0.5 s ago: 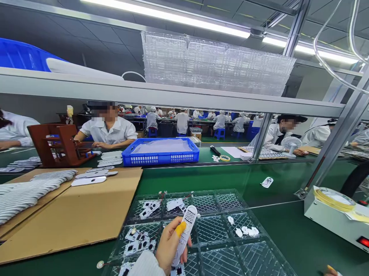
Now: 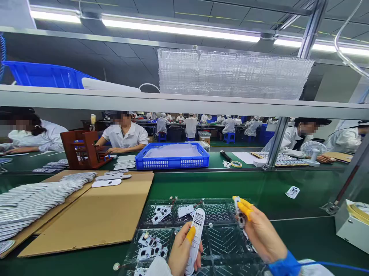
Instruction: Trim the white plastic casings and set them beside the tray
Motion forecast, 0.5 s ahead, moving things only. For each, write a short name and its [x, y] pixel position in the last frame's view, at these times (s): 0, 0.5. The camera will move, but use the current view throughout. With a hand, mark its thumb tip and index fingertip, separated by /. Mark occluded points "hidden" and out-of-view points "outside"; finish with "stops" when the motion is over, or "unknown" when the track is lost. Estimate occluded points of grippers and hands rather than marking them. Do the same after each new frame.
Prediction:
small white plastic plate with cutouts: [239, 212] [219, 225]
left hand: [196, 228]/[198, 229] [202, 234]/[200, 229]
right hand: [241, 207]/[238, 200] [221, 218]/[221, 212]

